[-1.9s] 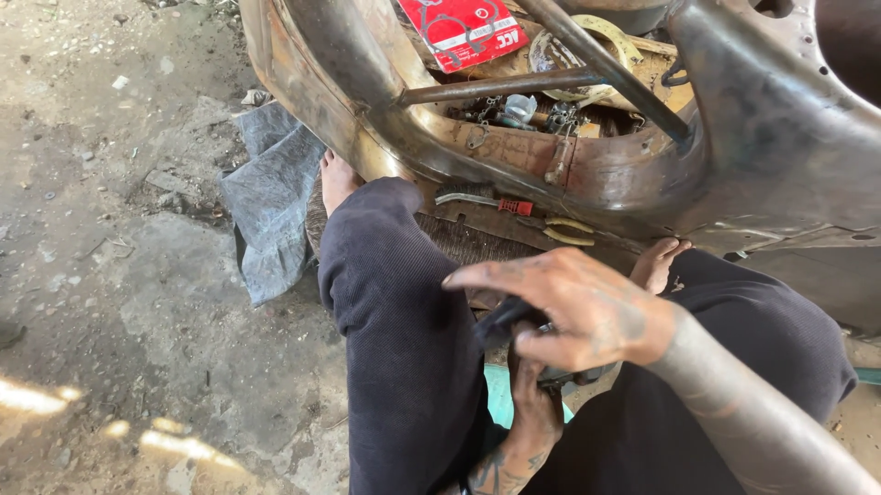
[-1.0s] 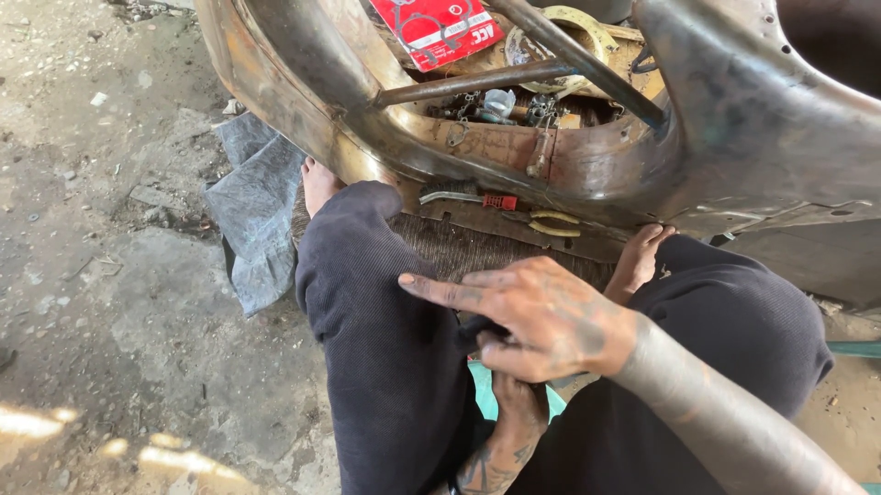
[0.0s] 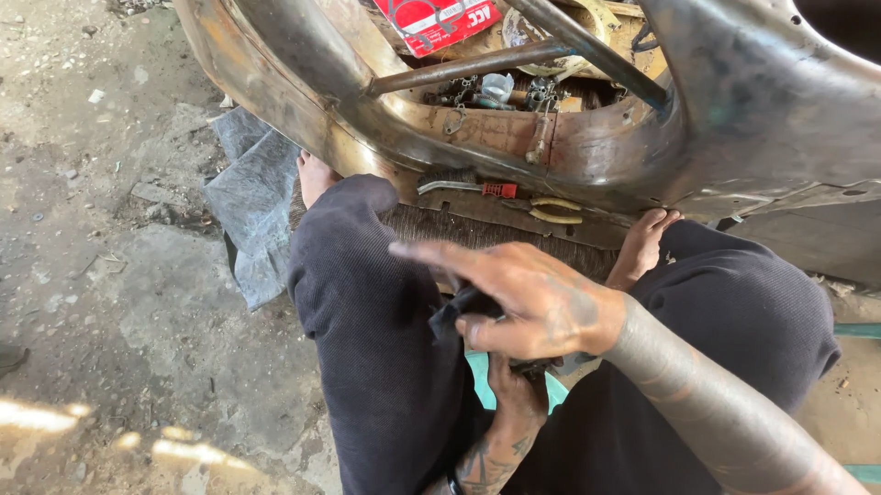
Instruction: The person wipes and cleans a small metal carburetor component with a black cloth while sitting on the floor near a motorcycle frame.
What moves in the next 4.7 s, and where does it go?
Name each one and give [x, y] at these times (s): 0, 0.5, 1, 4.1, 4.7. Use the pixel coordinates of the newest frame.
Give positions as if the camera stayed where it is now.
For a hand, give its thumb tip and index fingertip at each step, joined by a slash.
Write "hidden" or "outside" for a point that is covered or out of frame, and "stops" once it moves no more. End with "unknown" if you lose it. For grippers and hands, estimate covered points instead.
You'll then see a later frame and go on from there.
silver metal carburetor: [540, 362] [533, 356] hidden [503, 345] [452, 369]
black cloth: [461, 313] [482, 303] [478, 300] [597, 308] [513, 343]
left hand: [513, 331]/[521, 302] [472, 311]/[479, 293] [472, 313]/[480, 297] [491, 364]/[480, 311] [409, 374]/[458, 297]
right hand: [467, 325]/[401, 245] [483, 320]/[411, 243] [475, 326]/[412, 236] [584, 295]/[581, 284] [518, 362]/[499, 330]

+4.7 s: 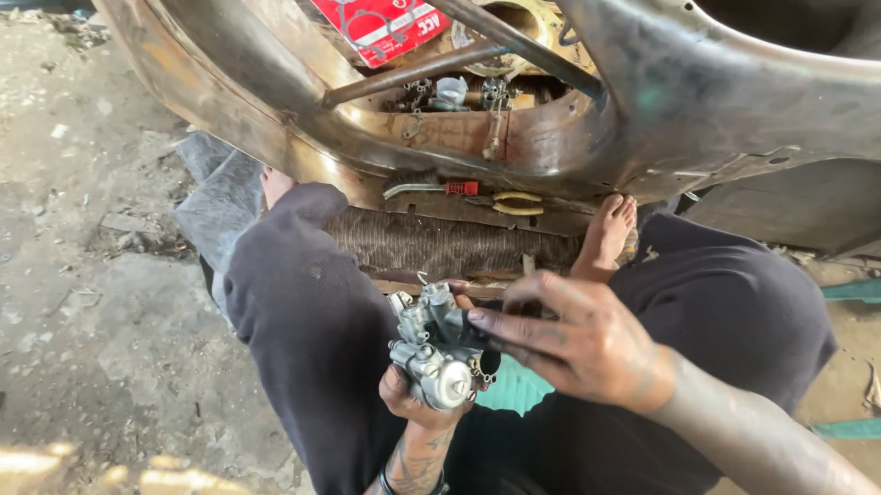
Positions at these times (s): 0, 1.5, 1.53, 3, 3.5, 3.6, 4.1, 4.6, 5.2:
silver metal carburetor: [438, 351] [435, 326] [435, 327] [439, 326] [430, 337] [433, 355] [472, 444] [433, 323] [448, 357]
black cloth: [496, 325] [522, 371] [510, 376] [516, 346] [500, 339] [521, 352] [541, 396] [599, 289] [541, 357]
left hand: [393, 357]/[445, 276] [376, 330]/[443, 271] [377, 329]/[435, 269] [383, 332]/[453, 270] [393, 370]/[418, 282] [394, 395]/[406, 294] [490, 418]/[430, 355] [373, 330]/[454, 265] [385, 371]/[439, 277]
right hand: [502, 343]/[480, 311] [539, 428]/[507, 384] [533, 427]/[501, 387] [531, 363]/[495, 353] [515, 350]/[495, 344] [515, 356]/[492, 361] [540, 400]/[524, 409] [620, 315]/[580, 285] [542, 366]/[530, 376]

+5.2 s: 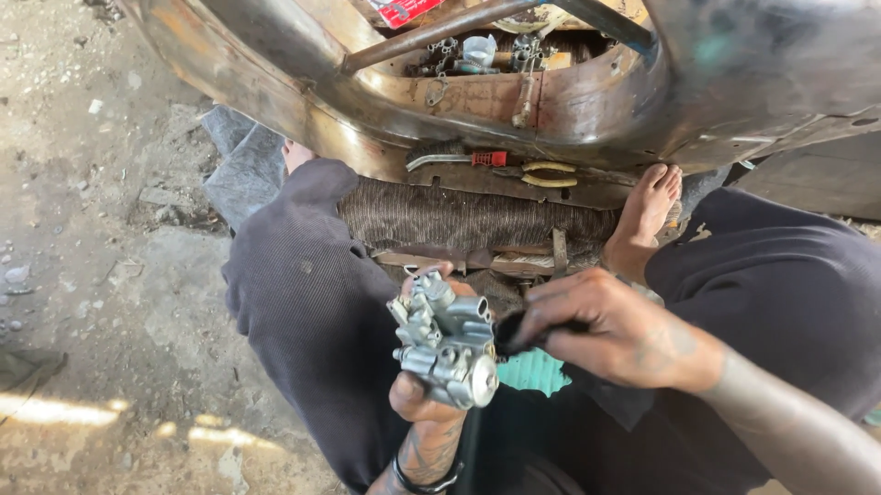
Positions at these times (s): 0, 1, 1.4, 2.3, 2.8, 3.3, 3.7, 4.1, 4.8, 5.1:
silver metal carburetor: [446, 340] [444, 307] [441, 295] [440, 304] [449, 309] [448, 311] [446, 305] [457, 300] [433, 288] [422, 290]
black cloth: [537, 334] [518, 335] [493, 338] [502, 340] [513, 340] [514, 335] [515, 337] [518, 316] [487, 308] [514, 300]
left hand: [385, 355]/[435, 263] [393, 316]/[453, 255] [390, 304]/[450, 248] [396, 325]/[433, 255] [412, 330]/[443, 262] [416, 334]/[438, 260] [421, 330]/[422, 254] [466, 331]/[421, 260] [432, 304]/[408, 257] [404, 304]/[441, 272]
right hand: [538, 342]/[527, 353] [536, 357]/[507, 335] [505, 359]/[472, 326] [519, 359]/[489, 331] [531, 364]/[501, 342] [534, 347]/[503, 334] [532, 350]/[506, 330] [540, 335]/[510, 309] [514, 309]/[477, 286] [538, 313]/[504, 275]

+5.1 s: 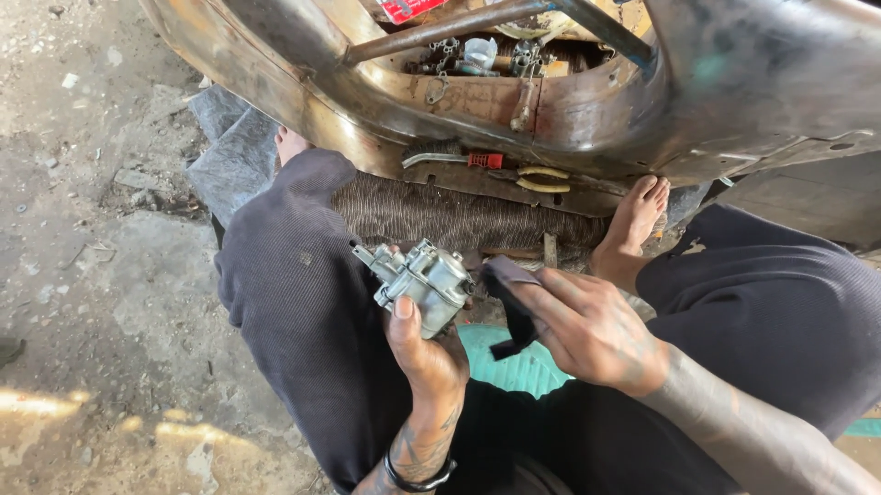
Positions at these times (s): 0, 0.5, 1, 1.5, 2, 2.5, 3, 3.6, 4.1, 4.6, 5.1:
silver metal carburetor: [421, 286] [430, 284] [440, 291] [440, 294] [417, 299] [438, 302] [435, 300] [438, 297] [465, 285] [455, 289] [462, 295]
black cloth: [512, 300] [493, 322] [492, 326] [492, 340] [522, 322] [504, 333] [503, 339] [501, 336] [521, 309] [506, 342] [510, 293]
left hand: [403, 300]/[440, 269] [431, 302]/[430, 265] [443, 323]/[402, 264] [440, 330]/[404, 265] [398, 326]/[405, 287] [400, 319]/[433, 250] [409, 328]/[418, 259] [401, 317]/[434, 249] [425, 283]/[489, 254] [411, 297]/[458, 252] [427, 294]/[478, 281]
right hand: [535, 314]/[504, 275] [531, 333]/[490, 297] [532, 339]/[498, 312] [526, 364]/[501, 333] [549, 335]/[531, 317] [530, 345]/[495, 314] [530, 348]/[491, 320] [525, 346]/[487, 315] [538, 320]/[498, 306] [544, 361]/[491, 340] [534, 329]/[503, 274]

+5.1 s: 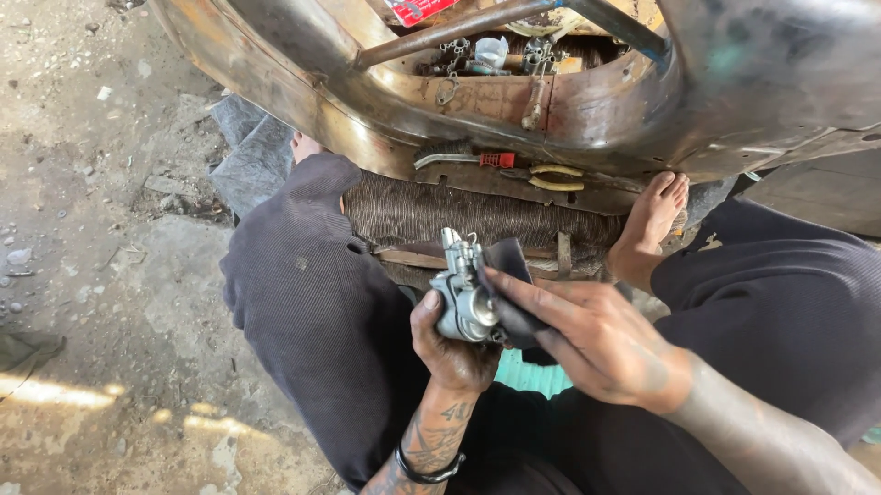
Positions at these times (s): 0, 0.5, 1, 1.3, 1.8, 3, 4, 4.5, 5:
silver metal carburetor: [467, 292] [464, 300] [476, 287] [474, 284] [491, 303] [489, 340] [514, 347] [514, 339] [523, 336]
black cloth: [512, 289] [526, 303] [522, 324] [512, 321] [529, 333] [537, 290] [550, 346] [549, 342] [546, 317]
left hand: [432, 291]/[483, 277] [432, 312]/[481, 249] [442, 294]/[492, 251] [428, 280]/[480, 264] [454, 304]/[516, 273] [441, 337]/[510, 271] [495, 369]/[513, 273] [516, 364]/[511, 277] [518, 352]/[518, 278]
right hand: [536, 326]/[504, 269] [548, 332]/[504, 294] [542, 327]/[500, 304] [544, 325]/[522, 332] [563, 344]/[537, 335] [562, 302]/[550, 301] [590, 330]/[551, 346] [587, 329]/[553, 331] [601, 322]/[543, 319]

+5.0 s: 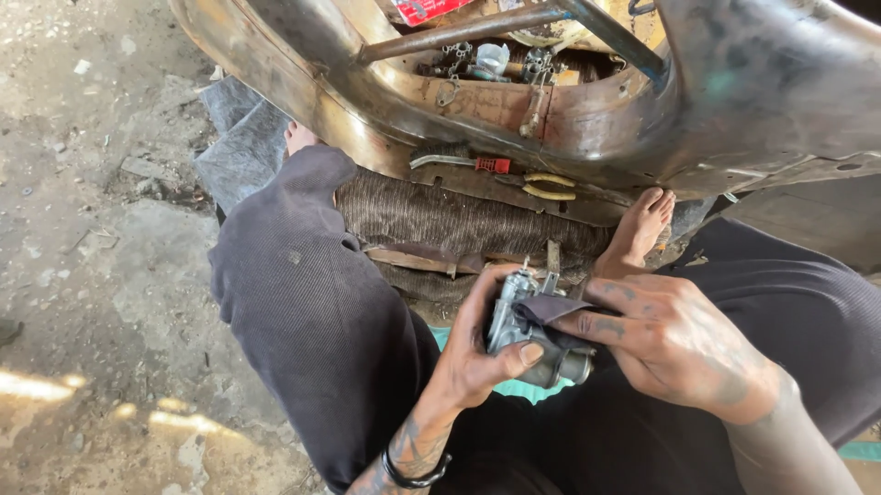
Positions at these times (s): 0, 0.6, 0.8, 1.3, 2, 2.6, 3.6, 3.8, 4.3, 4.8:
silver metal carburetor: [538, 333] [539, 331] [536, 333] [511, 328] [500, 350] [468, 348] [460, 329] [463, 340] [474, 318] [484, 346]
black cloth: [556, 316] [550, 297] [552, 303] [583, 299] [555, 341] [606, 307] [602, 318] [523, 335] [557, 319] [538, 331]
left hand: [536, 348]/[532, 275] [533, 338]/[534, 277] [533, 341]/[535, 275] [492, 347]/[504, 261] [460, 369]/[515, 279] [406, 345]/[534, 274] [431, 316]/[567, 264] [477, 300]/[548, 278] [440, 291]/[557, 247] [440, 319]/[552, 251]
right hand: [611, 324]/[555, 318] [597, 325]/[521, 289] [598, 324]/[521, 289] [628, 295]/[584, 282] [602, 325]/[550, 323] [643, 304]/[599, 288] [646, 325]/[620, 328] [578, 342]/[522, 321] [585, 317]/[590, 326] [580, 337]/[517, 312]

